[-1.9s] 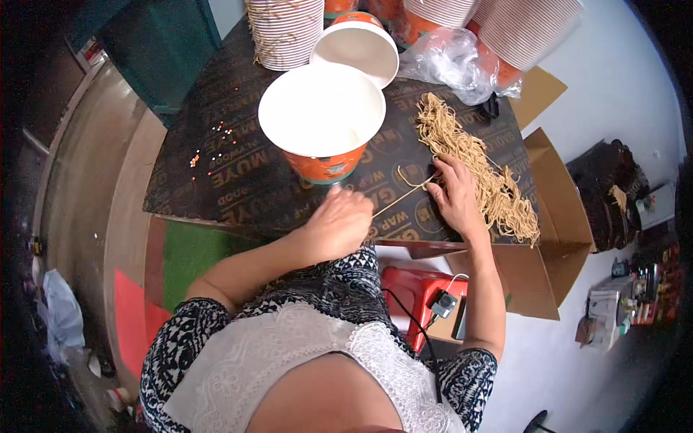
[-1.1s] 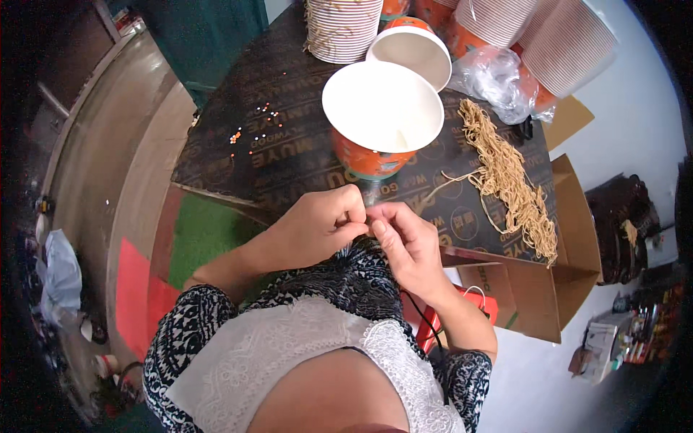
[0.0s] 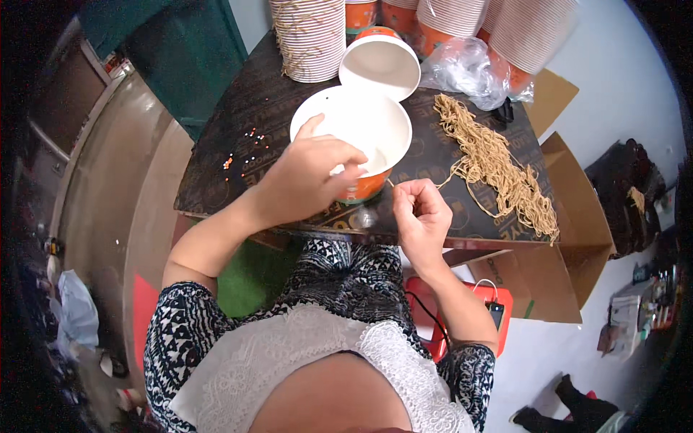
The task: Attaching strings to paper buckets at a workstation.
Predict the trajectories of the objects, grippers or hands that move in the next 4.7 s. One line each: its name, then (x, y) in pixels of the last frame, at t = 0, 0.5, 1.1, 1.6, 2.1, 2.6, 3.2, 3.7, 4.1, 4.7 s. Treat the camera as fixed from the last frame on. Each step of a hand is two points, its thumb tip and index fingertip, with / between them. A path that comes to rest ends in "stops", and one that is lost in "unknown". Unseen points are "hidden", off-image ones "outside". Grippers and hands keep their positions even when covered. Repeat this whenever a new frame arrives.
tan string: (392, 184) (384, 180) (384, 184) (387, 209) (382, 196) (384, 180) (384, 177) (378, 179) (373, 177) (402, 149)
left hand: (351, 169)/(356, 165) (360, 163)/(373, 157) (362, 163)/(372, 163) (379, 208)/(361, 210) (365, 175)/(368, 173) (362, 157)/(366, 154) (373, 175)/(373, 175) (364, 148)/(358, 155) (386, 156)/(379, 162) (390, 172)/(390, 166)
right hand: (394, 191)/(396, 196) (388, 186)/(391, 191) (389, 189)/(390, 191) (382, 214)/(387, 211) (385, 204)/(387, 204) (385, 186)/(387, 189) (380, 180)/(382, 183) (379, 192)/(377, 194) (377, 189)/(375, 193) (406, 154)/(409, 156)

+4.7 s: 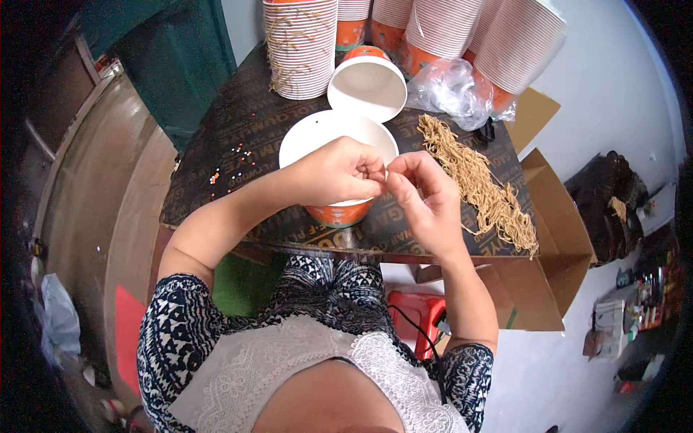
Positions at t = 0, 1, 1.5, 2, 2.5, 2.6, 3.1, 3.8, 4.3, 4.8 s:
orange paper bucket: (339, 165) (331, 160) (337, 140) stops
left hand: (375, 195)/(375, 189) (371, 185)/(370, 179) (368, 182)/(373, 172) (373, 177)/(367, 172) (376, 179)/(371, 172) (376, 179)/(372, 173) (365, 164)/(362, 162) (361, 160)/(359, 161) (367, 157)/(365, 157) (369, 158)/(365, 155)
right hand: (390, 179)/(393, 180) (382, 195)/(381, 188) (384, 185)/(383, 176) (386, 183)/(378, 168) (387, 185)/(386, 186) (386, 187)/(386, 188) (379, 216)/(374, 207) (377, 200)/(384, 190) (389, 192)/(394, 186) (391, 187)/(389, 192)

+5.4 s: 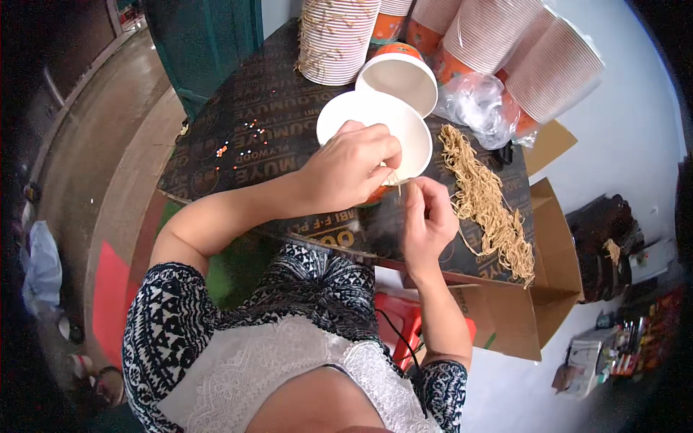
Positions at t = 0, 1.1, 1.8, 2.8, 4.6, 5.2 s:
orange paper bucket: (374, 143) (374, 143) (381, 145) (409, 149) (391, 168) (383, 174)
tan string: (398, 186) (395, 192) (389, 206) (449, 192) (427, 208) (415, 202)
left hand: (386, 168)/(386, 164) (386, 188)/(382, 184) (363, 139)/(369, 139) (414, 222)/(414, 209) (370, 202)/(371, 193) (377, 189)/(381, 190)
right hand: (409, 186)/(410, 182) (400, 191)/(406, 184) (402, 238)/(403, 236) (475, 201)/(452, 206) (420, 235)/(424, 233) (398, 230)/(404, 231)

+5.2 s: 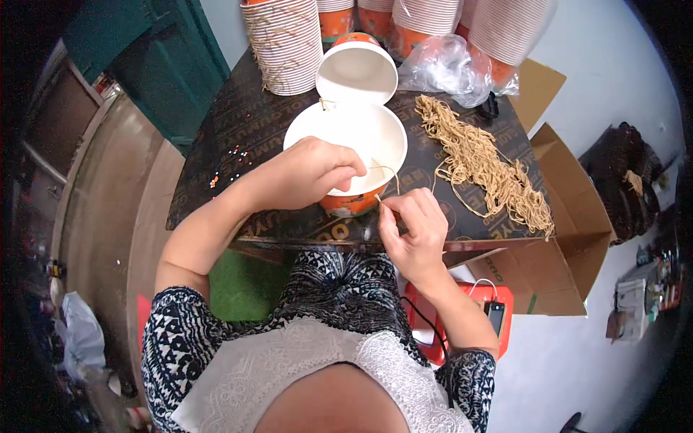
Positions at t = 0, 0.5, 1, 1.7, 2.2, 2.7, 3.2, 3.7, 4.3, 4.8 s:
orange paper bucket: (346, 156) (346, 156) (337, 158) (330, 156) (337, 154) (336, 157) (331, 159) (325, 160) (315, 155) (319, 151)
tan string: (394, 176) (394, 173) (391, 172) (386, 163) (386, 160) (383, 164) (372, 158) (370, 151) (370, 158) (382, 157)
left hand: (349, 173)/(357, 174) (357, 191)/(369, 190) (361, 188)/(354, 189) (359, 168)/(354, 174) (346, 153)/(344, 159) (346, 199)/(346, 202) (349, 181)/(342, 185) (340, 181)/(331, 190) (344, 184)/(342, 187) (360, 189)/(359, 189)
right hand: (386, 209)/(390, 208) (379, 204)/(385, 203) (377, 206)/(382, 202) (370, 203)/(373, 201) (377, 200)/(380, 196) (371, 205)/(375, 201) (370, 204)/(374, 203) (367, 203)/(371, 201) (366, 203)/(369, 201) (393, 195)/(383, 185)

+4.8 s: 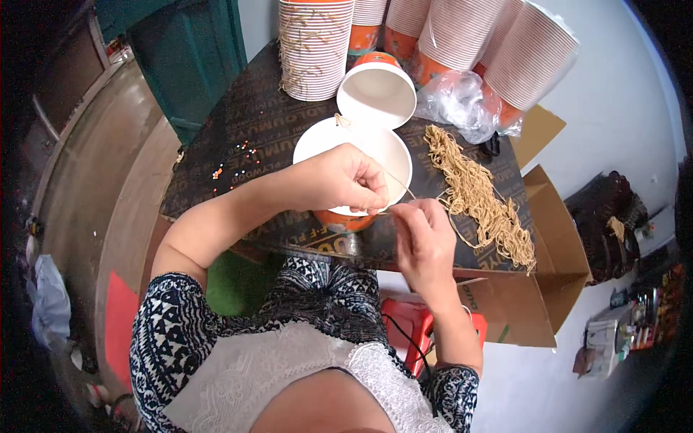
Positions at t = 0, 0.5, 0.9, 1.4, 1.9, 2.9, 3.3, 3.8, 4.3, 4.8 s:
tan string: (401, 184) (393, 186) (392, 194) (383, 197) (382, 181) (374, 198) (370, 181) (374, 163) (380, 164) (372, 163)
left hand: (377, 210)/(375, 210) (386, 212)/(387, 210) (385, 208)/(384, 207) (378, 207)/(378, 200) (370, 186)/(371, 180) (368, 171)/(363, 171) (368, 184)/(364, 180) (362, 208)/(366, 203) (371, 196)/(373, 193) (364, 204)/(370, 198)
right hand: (403, 219)/(398, 210) (407, 195)/(400, 173) (397, 206)/(400, 197) (392, 203)/(391, 197) (388, 196)/(384, 180) (387, 216)/(389, 210) (382, 203)/(382, 201) (388, 199)/(393, 197) (383, 210)/(383, 207) (383, 201)/(383, 207)

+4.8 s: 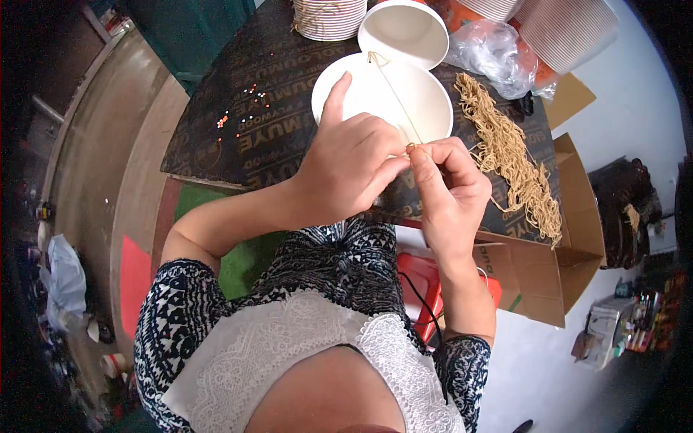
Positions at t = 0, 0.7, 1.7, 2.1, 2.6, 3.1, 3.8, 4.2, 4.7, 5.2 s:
orange paper bucket: (382, 109) (389, 111) outside outside outside outside outside hidden hidden hidden
tan string: (402, 107) (427, 111) hidden hidden hidden hidden hidden hidden hidden hidden
orange paper bucket: (404, 34) (404, 34) (404, 34) (404, 34) (404, 34) (405, 35) (398, 33) (392, 50) (298, 119) (310, 114)
left hand: (391, 156)/(400, 150) (338, 92)/(317, 91) unknown
right hand: (414, 154)/(414, 160) (421, 166)/(426, 168) (457, 185)/(451, 182) (454, 188)/(448, 185) (453, 188)/(448, 185) (443, 62)/(456, 50) (441, 54)/(449, 51) (438, 56)/(441, 61) (481, 139)/(478, 138) (452, 163)/(452, 158)

